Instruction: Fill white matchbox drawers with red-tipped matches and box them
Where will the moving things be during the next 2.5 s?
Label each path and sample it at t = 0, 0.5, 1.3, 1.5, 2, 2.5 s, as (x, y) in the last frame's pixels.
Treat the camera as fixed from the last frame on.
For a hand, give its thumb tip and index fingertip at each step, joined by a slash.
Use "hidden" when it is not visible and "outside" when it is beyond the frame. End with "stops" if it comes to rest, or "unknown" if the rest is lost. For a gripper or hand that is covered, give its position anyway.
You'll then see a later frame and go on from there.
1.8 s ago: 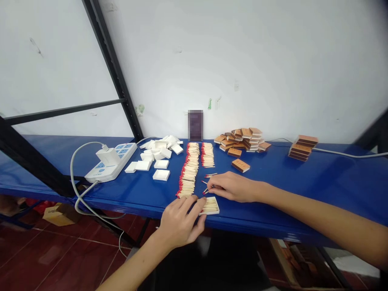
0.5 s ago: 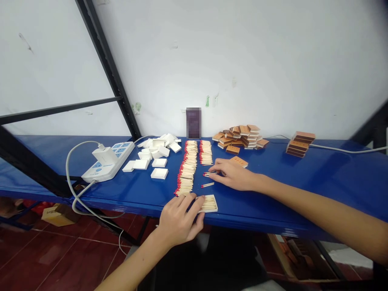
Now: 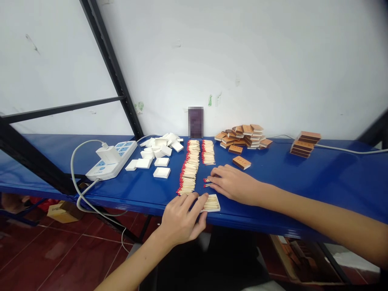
small bunch of red-tipped matches: (210, 182) (210, 184) (214, 180) (215, 182) (213, 183) (209, 195)
left hand: (203, 211)/(207, 195) (203, 210)/(206, 193) (217, 243)/(219, 253) (204, 226)/(202, 237) (207, 207)/(197, 195) (208, 208)/(200, 198)
right hand: (211, 186)/(209, 182) (213, 184)/(213, 185) (216, 182)/(219, 184) (216, 184)/(220, 186) (215, 187)/(219, 189) (208, 200)/(213, 202)

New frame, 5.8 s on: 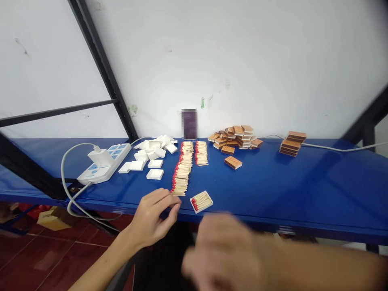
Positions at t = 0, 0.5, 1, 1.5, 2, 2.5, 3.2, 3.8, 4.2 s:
left hand: (175, 206)/(181, 210) (186, 206)/(189, 195) (188, 206)/(191, 199) (191, 211)/(193, 195) (193, 210)/(193, 193) (195, 211)/(194, 194) stops
right hand: (186, 278)/(183, 284) (203, 165)/(201, 167) (201, 165)/(198, 166) (203, 166)/(202, 169) (202, 165)/(200, 167) (203, 165)/(201, 168) stops

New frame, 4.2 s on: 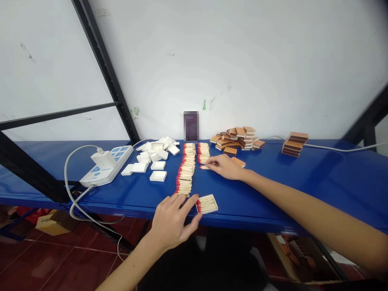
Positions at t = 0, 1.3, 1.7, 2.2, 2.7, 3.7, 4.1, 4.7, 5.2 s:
small bunch of red-tipped matches: (206, 167) (205, 174) (205, 176) stops
right hand: (208, 165)/(206, 169) (207, 175)/(205, 177) (205, 173)/(207, 178) (204, 174)/(204, 177) (204, 174)/(205, 177) (205, 172)/(205, 175) (206, 171)/(204, 173) (205, 176)/(205, 177) (207, 177)/(208, 179)

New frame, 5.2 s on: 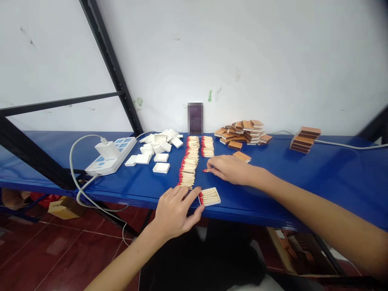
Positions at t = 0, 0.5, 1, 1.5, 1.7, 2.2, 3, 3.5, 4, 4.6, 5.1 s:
brown matchbox sleeve: (242, 158) (242, 158) (242, 158) (242, 158) (242, 158) (242, 158) (242, 158) (236, 164) (230, 170) (226, 192) (225, 194)
small bunch of red-tipped matches: (209, 171) (208, 174) (209, 191) (208, 192) (207, 191) (207, 191) (207, 193) hidden hidden hidden hidden
left hand: (202, 205)/(201, 189) (201, 205)/(200, 190) (201, 205)/(200, 190) (199, 204)/(199, 186) (198, 204)/(200, 193) (199, 203)/(201, 194) (199, 204)/(202, 194) (198, 204)/(203, 196) (198, 204)/(202, 198) (199, 204)/(199, 197) (196, 205)/(194, 195)
right hand: (210, 170)/(211, 172) (210, 175)/(212, 175) (209, 195)/(212, 195) (210, 194)/(209, 195) (209, 195)/(210, 195) (213, 192)/(211, 193) (205, 193)/(206, 192) (216, 162)/(221, 163) (231, 177)/(229, 171) (223, 198)/(218, 186) (201, 210)/(198, 211)

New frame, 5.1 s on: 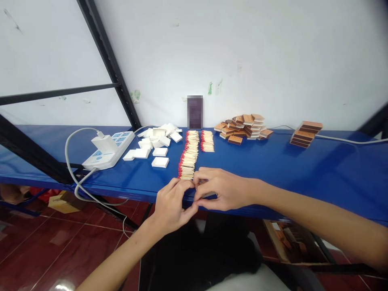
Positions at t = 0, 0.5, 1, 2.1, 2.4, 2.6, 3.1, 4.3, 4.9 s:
brown matchbox sleeve: (225, 187) (224, 189) (224, 189) (224, 189) (224, 189) (224, 186) (219, 180) (217, 180) (209, 186)
left hand: (196, 199)/(193, 189) (197, 197)/(196, 187) (198, 197)/(197, 187) (197, 198)/(201, 190) (197, 198)/(202, 191) (197, 198)/(202, 186) (197, 197)/(204, 187) (196, 196)/(202, 182) (198, 196)/(201, 189)
right hand: (200, 203)/(197, 205) (204, 197)/(204, 199) (205, 184)/(205, 181) (212, 185)/(210, 179) (211, 187)/(210, 179) (222, 201)/(211, 178) (219, 194)/(214, 178) (218, 194)/(210, 180) (210, 201)/(203, 185)

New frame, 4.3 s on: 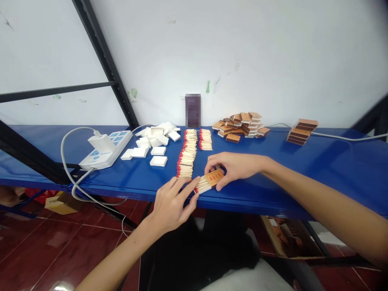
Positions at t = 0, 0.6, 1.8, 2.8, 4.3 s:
brown matchbox sleeve: (215, 177) (207, 183) (205, 184) (311, 120) (310, 119)
empty white matchbox drawer: (158, 161) (158, 161) (158, 161) (158, 161) (150, 181)
brown matchbox sleeve: (233, 138) (233, 138) (233, 138) (233, 138) (239, 144)
left hand: (195, 194)/(200, 180) (196, 194)/(200, 187) (195, 197)/(194, 193) (155, 171)/(161, 165) (160, 176)/(161, 182)
right hand: (216, 191)/(209, 178) (208, 198)/(202, 183) (202, 200)/(195, 185) (297, 133)/(295, 130) (239, 138)/(233, 138)

